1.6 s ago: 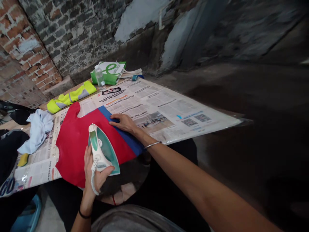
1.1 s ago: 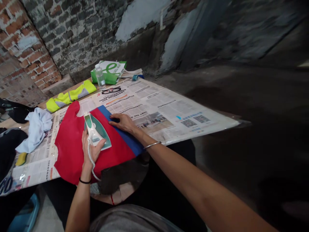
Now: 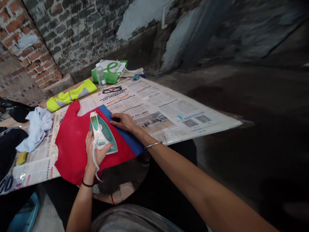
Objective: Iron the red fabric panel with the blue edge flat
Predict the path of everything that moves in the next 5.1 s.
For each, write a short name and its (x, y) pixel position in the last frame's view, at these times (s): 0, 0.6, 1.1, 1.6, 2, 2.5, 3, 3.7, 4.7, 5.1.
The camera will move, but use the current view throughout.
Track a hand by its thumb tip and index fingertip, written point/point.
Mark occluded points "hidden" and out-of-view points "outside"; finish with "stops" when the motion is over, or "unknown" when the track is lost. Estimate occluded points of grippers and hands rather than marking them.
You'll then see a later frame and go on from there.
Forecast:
white and teal iron: (102, 134) (107, 156) (104, 138) (105, 148) (105, 147) (102, 137) (105, 152) (103, 140) (101, 134) (106, 153)
left hand: (109, 144)/(102, 132) (116, 171)/(102, 154) (113, 149)/(102, 136) (113, 160)/(101, 143) (113, 160)/(101, 143) (111, 147)/(99, 135) (113, 165)/(100, 147) (111, 150)/(99, 136) (110, 143)/(101, 132) (114, 167)/(100, 148)

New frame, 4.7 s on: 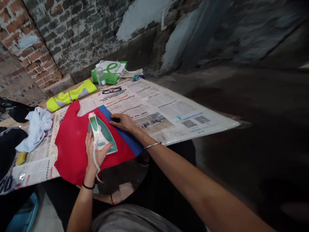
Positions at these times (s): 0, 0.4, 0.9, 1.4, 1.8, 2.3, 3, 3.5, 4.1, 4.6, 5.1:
white and teal iron: (101, 134) (105, 154) (102, 136) (102, 147) (103, 149) (100, 136) (104, 146) (101, 137) (103, 146) (105, 148) (107, 150)
left hand: (110, 143)/(101, 132) (114, 167)/(100, 148) (110, 146)/(100, 132) (110, 159)/(98, 143) (111, 161)/(97, 145) (108, 146)/(97, 133) (112, 158)/(99, 142) (109, 147)/(99, 134) (110, 158)/(98, 141) unknown

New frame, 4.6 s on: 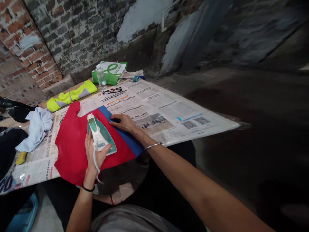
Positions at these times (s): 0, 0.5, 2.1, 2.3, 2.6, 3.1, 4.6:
white and teal iron: (105, 148) (107, 150) (93, 133) (94, 136) (100, 152) (98, 138) (100, 136)

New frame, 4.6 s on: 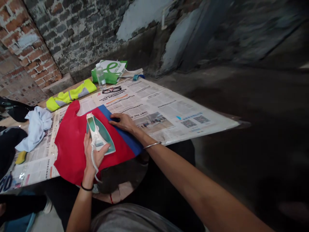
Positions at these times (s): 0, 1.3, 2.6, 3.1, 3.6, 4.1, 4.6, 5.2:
white and teal iron: (99, 135) (101, 141) (102, 146) (100, 137) (98, 142) (99, 145) (96, 134) (99, 149)
left hand: (107, 144)/(98, 133) (109, 153)/(97, 139) (111, 158)/(97, 142) (107, 146)/(96, 134) (105, 151)/(96, 141) (105, 155)/(95, 142) (103, 141)/(93, 132) (105, 160)/(94, 146)

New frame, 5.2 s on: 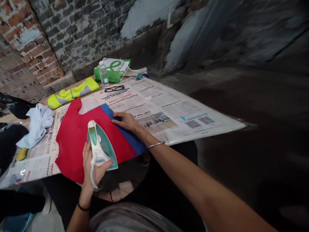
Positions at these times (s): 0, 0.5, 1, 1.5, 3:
white and teal iron: (100, 147) (96, 130) (99, 149) (95, 128) (96, 137)
left hand: (106, 159)/(96, 144) (103, 136)/(93, 127) (105, 160)/(95, 147) (101, 135)/(92, 127) (103, 149)/(94, 139)

